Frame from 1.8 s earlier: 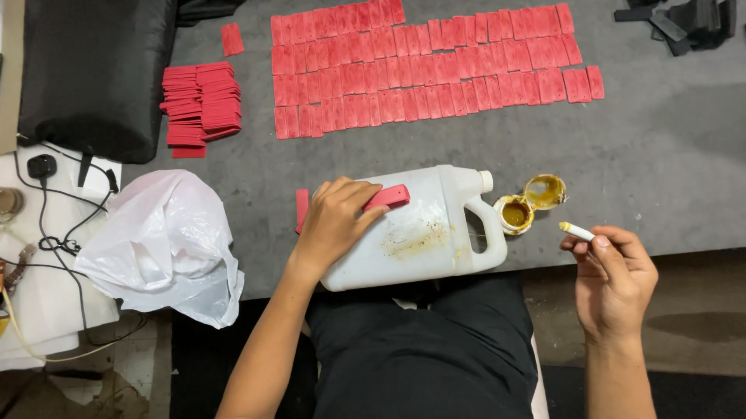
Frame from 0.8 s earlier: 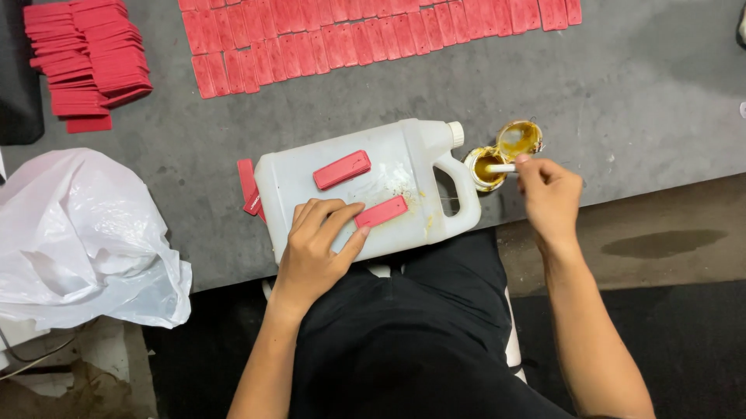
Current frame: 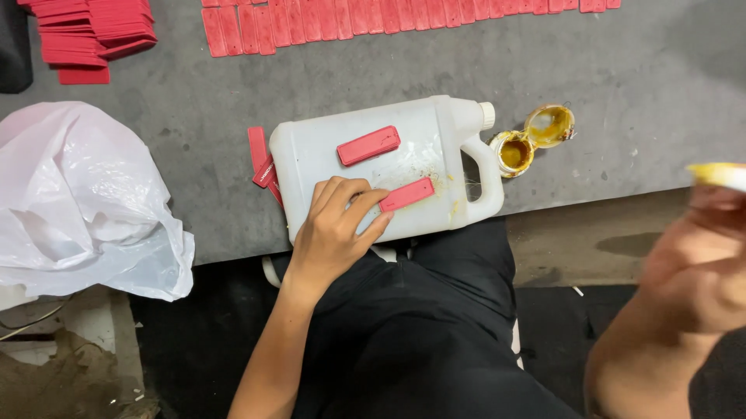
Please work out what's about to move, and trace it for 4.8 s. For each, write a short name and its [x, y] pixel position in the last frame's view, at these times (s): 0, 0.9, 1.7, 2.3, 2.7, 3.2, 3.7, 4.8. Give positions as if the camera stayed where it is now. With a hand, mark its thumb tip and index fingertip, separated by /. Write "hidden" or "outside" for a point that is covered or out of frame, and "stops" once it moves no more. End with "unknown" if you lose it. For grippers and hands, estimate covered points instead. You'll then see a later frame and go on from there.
white glue applicator stick: hidden [431, 189] [389, 200] [382, 207] [388, 197] [400, 202] [421, 201] [430, 177]
left hand: [390, 210]/[385, 196] [361, 197]/[375, 190] [351, 190]/[370, 185] [345, 191]/[367, 185] [340, 188]/[362, 182] [342, 189]/[363, 183] [343, 189]/[364, 184] [354, 192]/[371, 186]

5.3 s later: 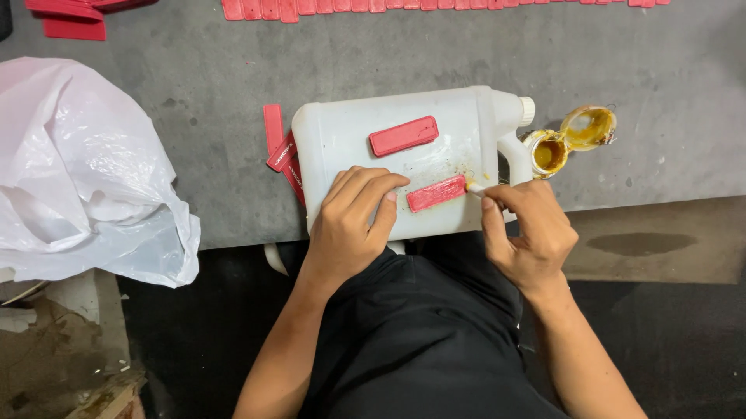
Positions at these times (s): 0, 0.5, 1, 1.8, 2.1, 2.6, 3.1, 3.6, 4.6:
white glue applicator stick: [479, 190] [455, 184] [460, 186] [469, 200] [471, 201] [464, 196] [464, 196] [478, 199] [530, 230]
left hand: [388, 188]/[406, 183] [388, 187]/[406, 182] [387, 188]/[406, 184] [381, 185]/[403, 180] [380, 185]/[402, 180] [381, 183]/[403, 179] [381, 184]/[403, 179] [382, 185]/[404, 178] [417, 210]/[413, 197]
right hand: [487, 190]/[484, 193] [467, 190]/[462, 190] [471, 189]/[466, 189] [481, 206]/[475, 210] [480, 208]/[474, 209] [476, 204]/[469, 204] [475, 205]/[468, 204] [481, 210]/[475, 210] [540, 237]/[538, 234]

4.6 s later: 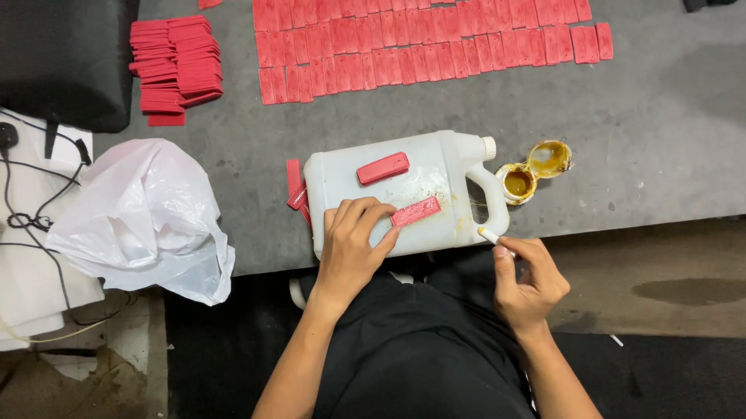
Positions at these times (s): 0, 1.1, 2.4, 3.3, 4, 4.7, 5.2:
white glue applicator stick: [492, 237] [500, 201] outside outside outside [515, 65] [543, 191]
red leather strip: [415, 212] [421, 206] outside outside outside outside hidden
left hand: [398, 226]/[393, 214] [402, 218]/[404, 202] outside outside outside [363, 82]/[346, 104] [373, 184]/[367, 162]
right hand: [501, 243]/[500, 240] [510, 205]/[510, 204] outside outside outside [537, 57]/[529, 56] [566, 186]/[558, 182]

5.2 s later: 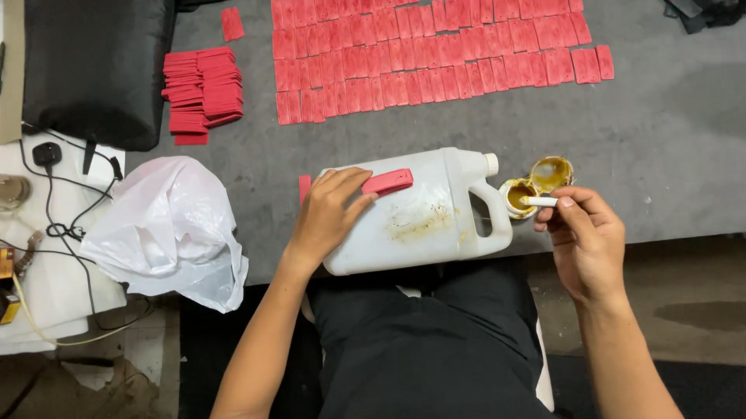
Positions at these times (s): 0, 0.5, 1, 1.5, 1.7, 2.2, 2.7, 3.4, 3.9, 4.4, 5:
white glue applicator stick: [541, 201] [561, 209] [526, 194] [575, 201] [534, 217] [436, 222] [421, 216] [400, 219] [399, 216] [392, 221] [403, 231]
red leather strip: [387, 180] [405, 224] [408, 222] [414, 217] [411, 216] [406, 214] [394, 211] stops
left hand: [375, 195]/[370, 174] [399, 241]/[394, 217] [402, 234]/[397, 218] [402, 234]/[401, 223] [392, 227]/[393, 219] [391, 230]/[389, 220] [374, 223]/[380, 219] [353, 214]/[372, 209] stops
right hand: [563, 196]/[555, 193] [567, 213]/[567, 204] [524, 194]/[532, 190] [579, 200]/[582, 199] [542, 217]/[542, 211] [452, 225]/[451, 217] [424, 224]/[423, 221] [411, 221]/[409, 217] [409, 220]/[404, 217] [404, 223]/[400, 221] [411, 236]/[405, 236]

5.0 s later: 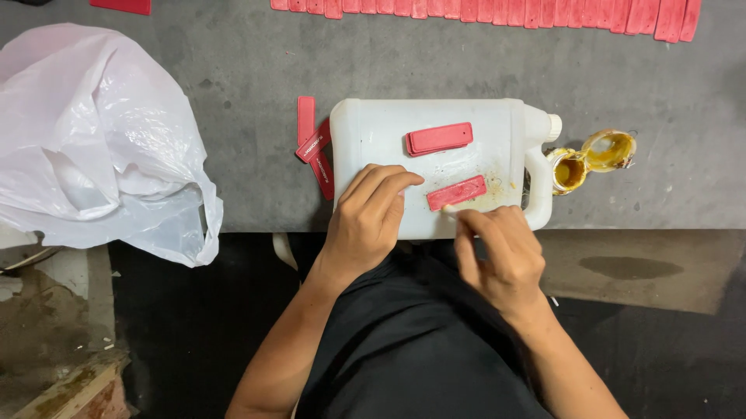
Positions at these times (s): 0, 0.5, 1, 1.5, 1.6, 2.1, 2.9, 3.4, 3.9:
white glue applicator stick: [452, 211] [449, 220] [596, 185] [583, 177] [602, 182] [731, 204] [473, 203] [492, 202] [471, 199]
red leather strip: [456, 192] [456, 192] [462, 185] [465, 188] [464, 187] [469, 200] [463, 199] stops
left hand: [394, 183]/[421, 179] [406, 186]/[425, 180] [433, 200]/[433, 190] [445, 206]/[436, 191] [444, 204]/[436, 192] [447, 213]/[438, 196] [436, 213]/[440, 198] [436, 210]/[438, 199] [435, 204]/[435, 194]
right hand: [461, 218]/[455, 217] [461, 225]/[456, 224] [608, 190]/[608, 185] [608, 168]/[598, 182] [625, 174]/[611, 190] [745, 215]/outside [492, 209]/[492, 202] [494, 212]/[491, 209] [481, 211]/[477, 207]

